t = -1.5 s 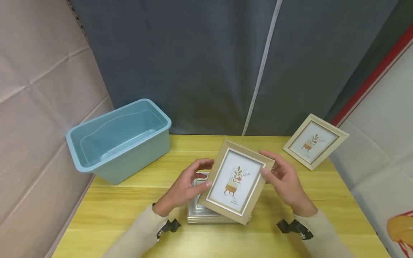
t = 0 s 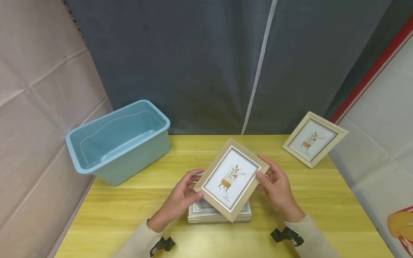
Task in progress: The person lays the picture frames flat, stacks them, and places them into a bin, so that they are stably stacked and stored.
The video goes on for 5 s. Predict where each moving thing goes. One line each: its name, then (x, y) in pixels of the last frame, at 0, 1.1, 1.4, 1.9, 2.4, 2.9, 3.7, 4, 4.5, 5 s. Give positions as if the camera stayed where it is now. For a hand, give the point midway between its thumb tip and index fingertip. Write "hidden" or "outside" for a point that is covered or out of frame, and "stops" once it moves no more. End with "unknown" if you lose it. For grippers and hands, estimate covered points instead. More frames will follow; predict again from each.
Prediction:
tan wooden picture frame: (230, 178) (229, 177) (227, 183) (221, 186) stops
left hand: (202, 183) (204, 188) (197, 186) (191, 180) stops
right hand: (259, 165) (259, 173) (255, 175) (248, 181) (246, 181) (244, 184) (243, 183) (247, 181) (260, 170) (281, 155)

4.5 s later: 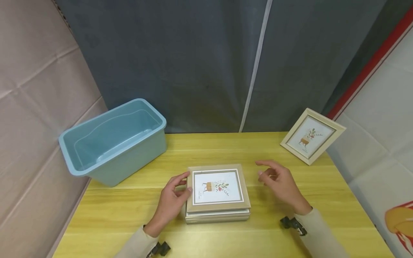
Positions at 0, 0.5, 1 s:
right hand: (258, 168) (279, 154) (299, 141)

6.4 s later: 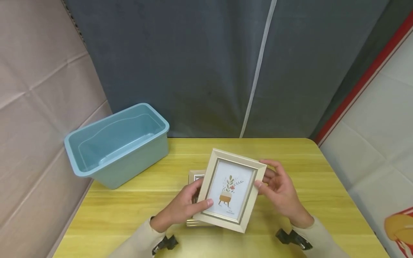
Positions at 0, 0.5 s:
cream picture frame: (230, 190) (232, 175)
left hand: (215, 191) (207, 183)
right hand: (260, 173) (264, 165)

